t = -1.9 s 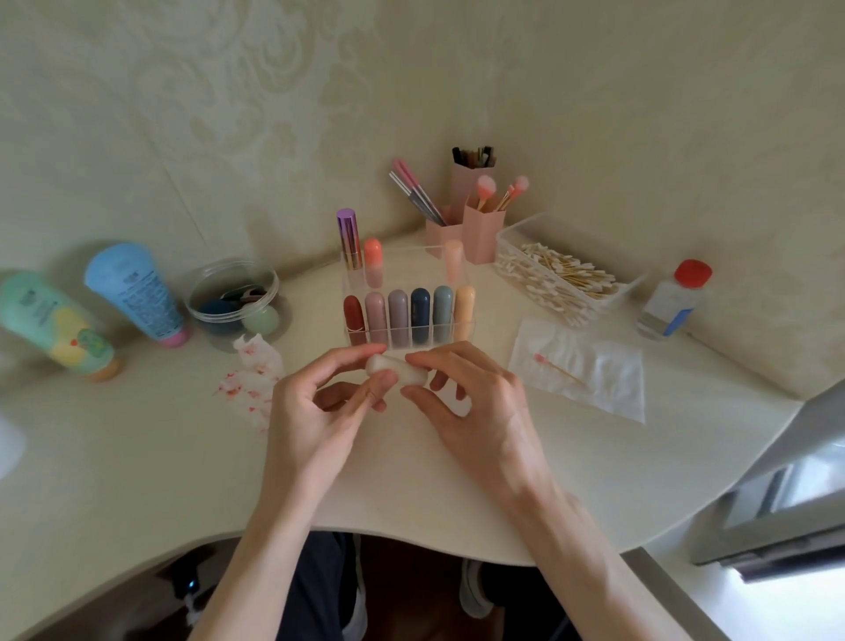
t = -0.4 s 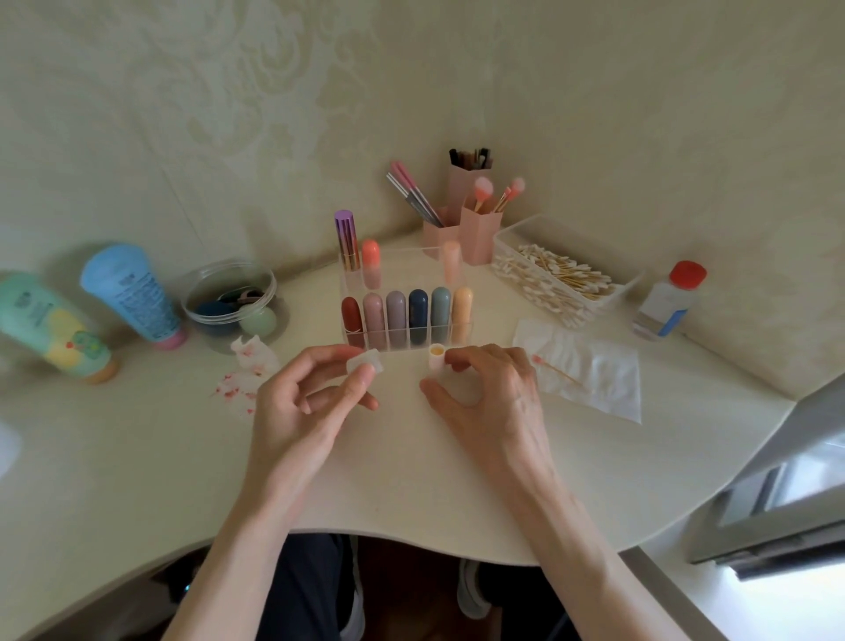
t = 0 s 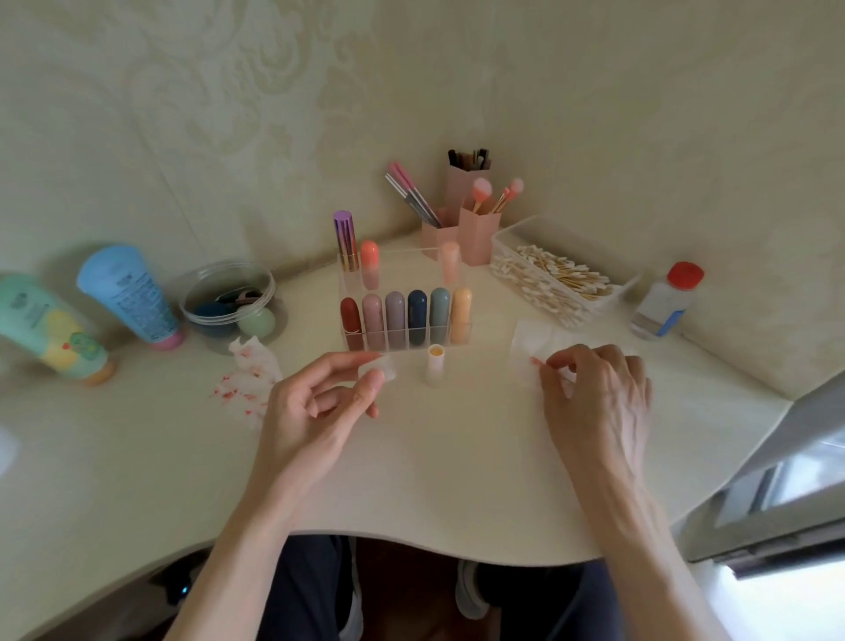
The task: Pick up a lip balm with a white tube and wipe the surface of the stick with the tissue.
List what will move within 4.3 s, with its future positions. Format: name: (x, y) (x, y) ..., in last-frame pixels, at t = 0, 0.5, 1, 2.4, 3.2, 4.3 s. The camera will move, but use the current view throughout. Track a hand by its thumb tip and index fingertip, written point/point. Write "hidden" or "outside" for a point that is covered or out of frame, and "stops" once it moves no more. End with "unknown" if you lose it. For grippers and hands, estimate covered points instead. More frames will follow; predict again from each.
white lip balm tube: (436, 365) (436, 365) (436, 365) (436, 365) (435, 364) (410, 360)
white lip balm cap: (378, 370) (384, 376) (383, 382) (392, 377) (371, 361) (385, 345)
pink-stained cotton swab: (541, 365) (495, 350) (405, 376) (479, 362) (552, 372) (552, 372)
left hand: (378, 375)/(380, 363) (388, 389)/(384, 367) (387, 391)/(387, 369) (400, 394)/(397, 368) (380, 374)/(378, 349) (399, 358)/(386, 321)
right hand: (554, 370)/(559, 370) (504, 355)/(501, 350) (425, 370)/(420, 374) (495, 360)/(493, 363) (423, 383)/(440, 362) (403, 384)/(408, 345)

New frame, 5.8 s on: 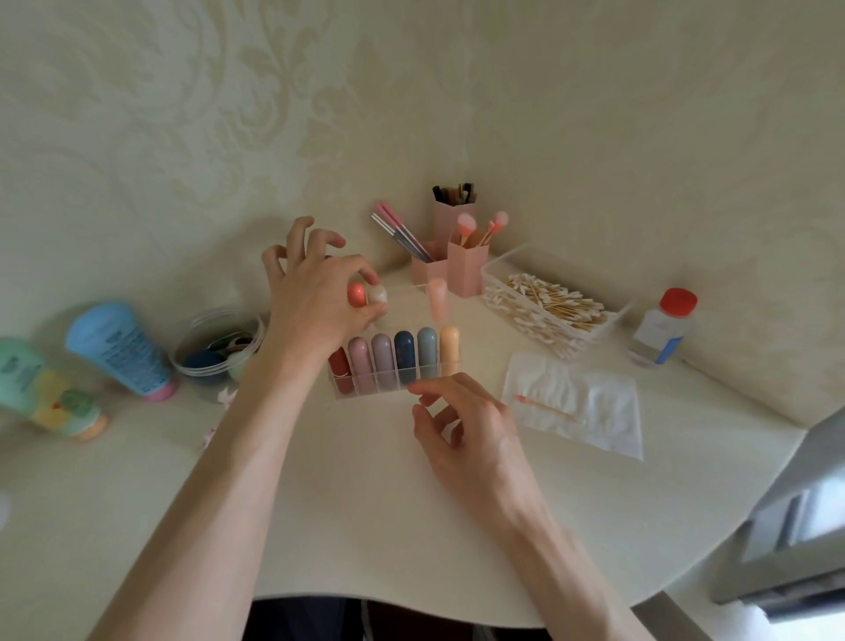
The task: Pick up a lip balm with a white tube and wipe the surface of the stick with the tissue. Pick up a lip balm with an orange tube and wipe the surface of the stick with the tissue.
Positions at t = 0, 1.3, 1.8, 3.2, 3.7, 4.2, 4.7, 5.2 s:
pale orange lip balm tube: (438, 309) (425, 390) (423, 387) (390, 401) (388, 403) (297, 403) (161, 433) (216, 405)
pale orange lip balm cap: (437, 289) (375, 359) (334, 418) hidden hidden hidden hidden hidden
crumpled pink-stained tissue: (223, 403) (223, 403) (223, 403) (223, 403) (223, 403) (223, 403) (180, 451) (205, 434)
left hand: (384, 300)/(371, 282) (392, 367)/(386, 363) (347, 423)/(343, 389) (376, 406)/(393, 400) (407, 431)/(415, 412) (311, 425)/(331, 422) (156, 457)/(184, 451) (199, 435)/(230, 422)
right hand: (424, 413)/(411, 391) (420, 407)/(428, 389) (418, 408)/(433, 387) (430, 393)/(407, 458) (422, 392)/(399, 459) (380, 421)/(367, 412) (233, 448)/(232, 414) (284, 416)/(283, 407)

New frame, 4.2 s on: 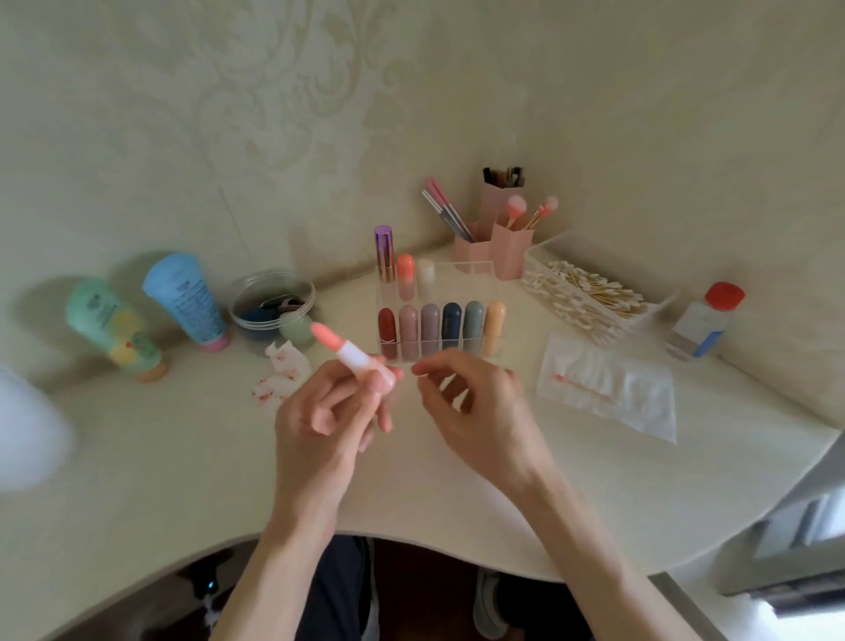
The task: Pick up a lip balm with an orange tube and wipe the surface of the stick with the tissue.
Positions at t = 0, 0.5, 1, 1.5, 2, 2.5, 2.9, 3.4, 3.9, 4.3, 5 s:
pale orange lip balm tube: (357, 358) (218, 377) (271, 355) (394, 327) (423, 335) (432, 339) (444, 356) (444, 365) (406, 348) (404, 344) (398, 342)
crumpled pink-stained tissue: (283, 374) (258, 388) (296, 369) (457, 369) (479, 369) (483, 378) (478, 388) (470, 396) (455, 391) (447, 384) (460, 393)
left hand: (377, 375)/(391, 377) (228, 394)/(250, 393) (272, 376)/(298, 369) (394, 355)/(410, 350) (425, 362)/(435, 355) (427, 371)/(439, 359) (443, 387)/(449, 370) (441, 392)/(444, 375) (408, 372)/(411, 359) (405, 368)/(408, 354) (401, 379)/(406, 354)
right hand: (428, 384)/(416, 375) (287, 399)/(286, 367) (342, 370)/(341, 362) (472, 367)/(462, 360) (475, 367)/(448, 380) (485, 367)/(475, 370) (482, 382)/(475, 364) (474, 387)/(472, 350) (487, 363)/(496, 345) (483, 374)/(468, 371) (474, 404)/(481, 395)

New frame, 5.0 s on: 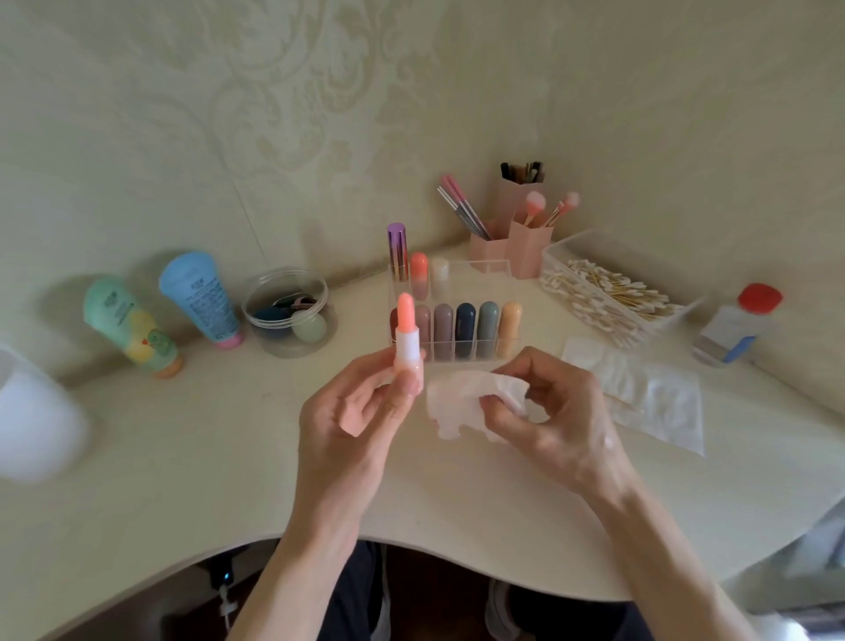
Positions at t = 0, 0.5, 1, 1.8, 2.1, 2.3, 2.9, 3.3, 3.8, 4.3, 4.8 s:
pale orange lip balm tube: (408, 345) (448, 361) (438, 356) (452, 364) (463, 366) (471, 370) (478, 371) (488, 364) (491, 363) (485, 367) (478, 371)
crumpled pink-stained tissue: (471, 400) (497, 377) (477, 385) (475, 402) (474, 400) (469, 403) (468, 401) (475, 394) (479, 395) (473, 400) (468, 402)
left hand: (411, 383)/(417, 357) (442, 388)/(454, 375) (435, 381)/(452, 373) (440, 388)/(460, 381) (450, 394)/(465, 386) (459, 401)/(471, 390) (456, 405)/(465, 396) (463, 403)/(463, 392) (456, 396)/(472, 392) (457, 401)/(468, 395) (457, 405)/(459, 402)
right hand: (487, 409)/(494, 400) (493, 371)/(513, 390) (482, 378)/(463, 379) (500, 369)/(465, 387) (477, 396)/(469, 372) (474, 393)/(465, 373) (475, 388)/(457, 382) (481, 385)/(461, 376) (482, 378)/(464, 376) (481, 381)/(462, 381) (473, 381)/(455, 379)

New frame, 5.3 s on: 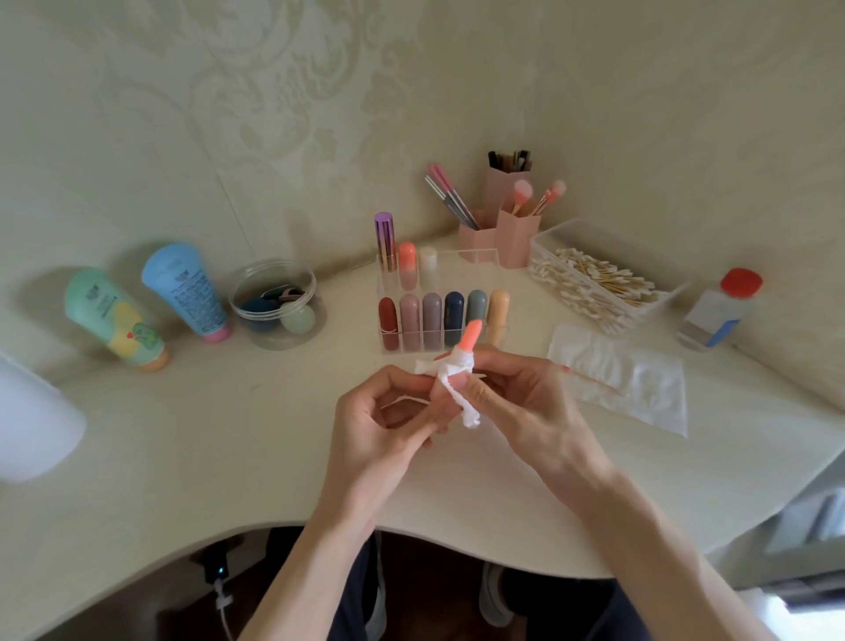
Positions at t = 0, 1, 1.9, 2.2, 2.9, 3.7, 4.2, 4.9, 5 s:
pale orange lip balm tube: (461, 357) (470, 355) (467, 357) (462, 356) (449, 367) (428, 354) (472, 350) (469, 344) (469, 344)
crumpled pink-stained tissue: (456, 385) (463, 388) (461, 390) (458, 387) (466, 389) (516, 359) (537, 355) (524, 358) (525, 358)
left hand: (456, 396)/(442, 396) (439, 391)/(458, 389) (442, 394)/(452, 383) (449, 395)/(440, 382) (460, 403)/(450, 377) (445, 381)/(428, 369) (477, 338)/(467, 364) (478, 336)/(461, 373) (476, 333)/(461, 373)
right hand: (459, 366)/(442, 365) (465, 372)/(448, 370) (464, 366)/(446, 365) (461, 366)/(444, 364) (468, 368)/(462, 365) (520, 346)/(515, 346) (545, 338)/(539, 340) (530, 341)/(523, 356) (532, 341)/(523, 356)

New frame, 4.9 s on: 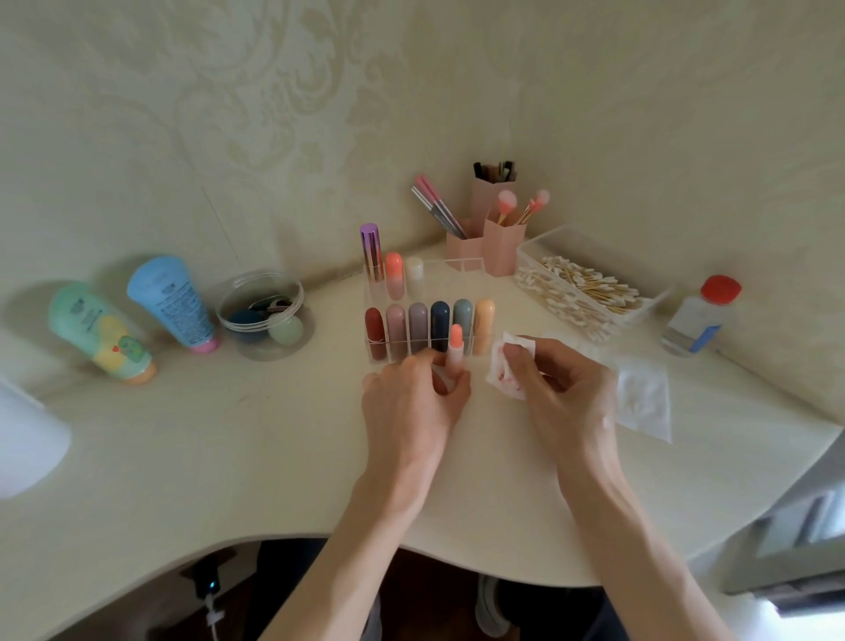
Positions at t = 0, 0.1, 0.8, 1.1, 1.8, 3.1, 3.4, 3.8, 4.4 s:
pale orange lip balm cap: hidden hidden hidden (367, 383) (365, 380) (372, 386) (378, 388) (389, 387) (389, 390)
crumpled pink-stained tissue: (508, 366) (510, 366) (486, 383) (440, 416) (390, 395) (416, 427) (377, 433) (396, 421) (391, 428)
left hand: (463, 344)/(448, 382) (462, 342)/(448, 382) (382, 378)/(367, 364) (379, 387)/(373, 373) (371, 396)/(369, 378) (379, 398)/(373, 383) (381, 417)/(375, 392) (385, 390)/(392, 374) (379, 393)/(392, 376)
right hand: (514, 349)/(508, 364) (516, 349)/(507, 364) (491, 365)/(480, 381) (448, 397)/(435, 397) (400, 411)/(399, 377) (399, 403)/(393, 388) (399, 417)/(392, 387) (411, 404)/(410, 401) (412, 410)/(409, 408)

